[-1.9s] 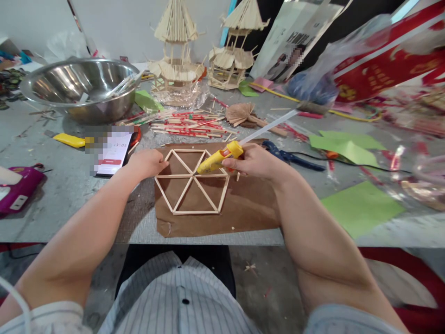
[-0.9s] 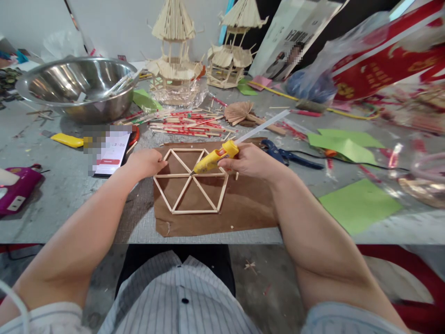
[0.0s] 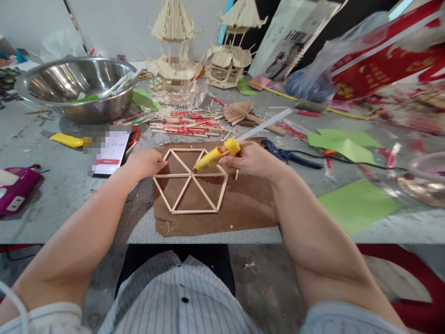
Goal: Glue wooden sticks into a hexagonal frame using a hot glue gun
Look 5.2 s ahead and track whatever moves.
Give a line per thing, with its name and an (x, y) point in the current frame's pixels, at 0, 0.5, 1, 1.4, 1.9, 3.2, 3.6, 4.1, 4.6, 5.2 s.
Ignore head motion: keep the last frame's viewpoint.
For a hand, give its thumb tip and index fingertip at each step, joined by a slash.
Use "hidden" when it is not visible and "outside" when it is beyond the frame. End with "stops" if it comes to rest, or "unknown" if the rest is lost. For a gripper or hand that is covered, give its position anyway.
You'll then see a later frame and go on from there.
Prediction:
right hand: (216, 162)/(220, 159) (217, 163)/(224, 162) (217, 164)/(219, 162) (217, 168)/(218, 167) (218, 165)/(222, 163) (220, 168)/(221, 165) (221, 170)/(220, 165) (219, 171)/(222, 167) (217, 170)/(229, 169) (215, 171)/(225, 169)

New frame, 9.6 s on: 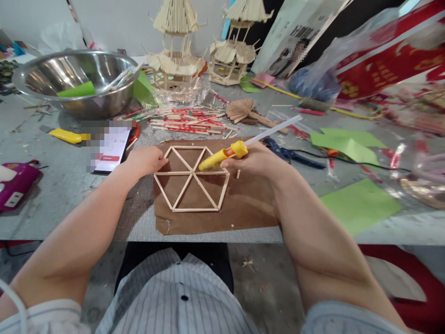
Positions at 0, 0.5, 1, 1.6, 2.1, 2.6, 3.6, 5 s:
yellow hot glue gun: (227, 155) (224, 154) (224, 159) (267, 120) (249, 113) (238, 110) (251, 115) (251, 115)
single wooden stick: (239, 170) (239, 170) (239, 170) (239, 170) (239, 170) (239, 170) (241, 164) (202, 166)
left hand: (167, 161)/(159, 165) (167, 161)/(158, 165) (167, 161)/(158, 165) (166, 160)/(158, 163) (164, 161)/(158, 164) (164, 162)/(157, 165) (162, 158)/(156, 161) (192, 166)/(184, 169)
right hand: (218, 167)/(231, 165) (216, 166)/(227, 164) (219, 170)/(227, 168) (270, 116)/(265, 123) (251, 112)/(250, 111) (239, 110)/(241, 114) (237, 163)/(238, 165) (206, 164)/(202, 163)

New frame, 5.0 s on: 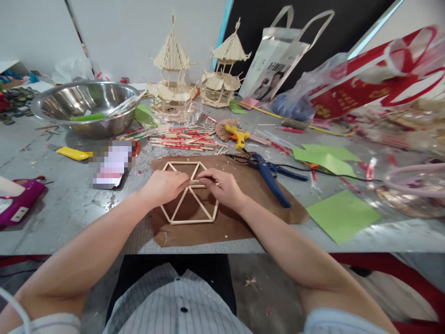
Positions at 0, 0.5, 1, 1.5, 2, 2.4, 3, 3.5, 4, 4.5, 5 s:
hexagonal wooden stick frame: (191, 184) (188, 186) (189, 171) (188, 171) stops
single wooden stick: (197, 181) (179, 147) (190, 167) (195, 182) (195, 191) (192, 193) (193, 195) (190, 196) stops
left hand: (189, 180)/(182, 183) (170, 158)/(170, 159) (180, 168)/(176, 173) (182, 184)/(180, 188) (182, 193)/(183, 198) (182, 192)/(179, 198) (183, 198)/(178, 200) (155, 163)/(152, 162) (146, 165)/(142, 163) (145, 168)/(144, 166) (147, 170)/(144, 166)
right hand: (201, 179)/(198, 178) (204, 186)/(204, 183) (204, 172)/(205, 174) (205, 181)/(203, 182) (206, 191)/(203, 195) (207, 192)/(206, 198) (205, 195)/(204, 199) stops

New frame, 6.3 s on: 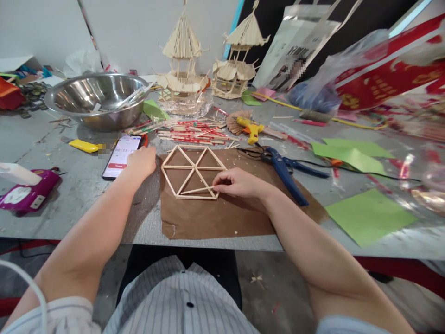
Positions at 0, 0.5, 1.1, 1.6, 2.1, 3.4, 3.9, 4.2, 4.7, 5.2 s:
single wooden stick: (197, 191) (197, 191) (197, 190) (198, 192) (200, 186) (204, 186) (204, 186) (208, 191) stops
left hand: (149, 160)/(152, 156) (155, 163)/(157, 160) (169, 148)/(166, 148) (197, 163)/(186, 160) (190, 178)/(185, 178) (199, 184)/(191, 188) (192, 189)/(197, 188) (186, 192)/(200, 189) (187, 195)/(199, 192) (191, 195)/(199, 190)

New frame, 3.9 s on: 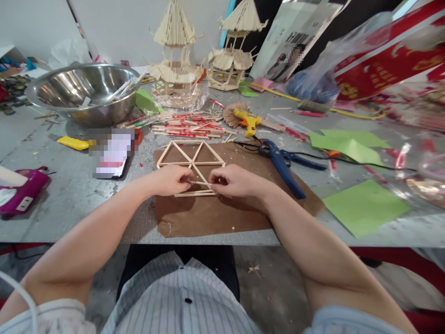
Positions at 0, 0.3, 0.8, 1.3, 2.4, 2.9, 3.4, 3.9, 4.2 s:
single wooden stick: (200, 183) (205, 188) (201, 187) (203, 187) (204, 188) (208, 169) (213, 164) (209, 167) (212, 177)
left hand: (188, 186)/(193, 184) (182, 189)/(196, 185) (182, 192)/(196, 189) (186, 192)/(195, 186) (188, 193)/(193, 190) (187, 194)/(197, 162) (189, 194)/(198, 188) (189, 194)/(192, 194) (189, 192)/(191, 195)
right hand: (213, 187)/(212, 189) (210, 189)/(210, 189) (209, 192)/(211, 195) (207, 192)/(207, 194) (209, 193)/(210, 197) (210, 178)/(213, 183) (218, 176)/(216, 177) (213, 177)/(216, 182) (211, 184)/(218, 189)

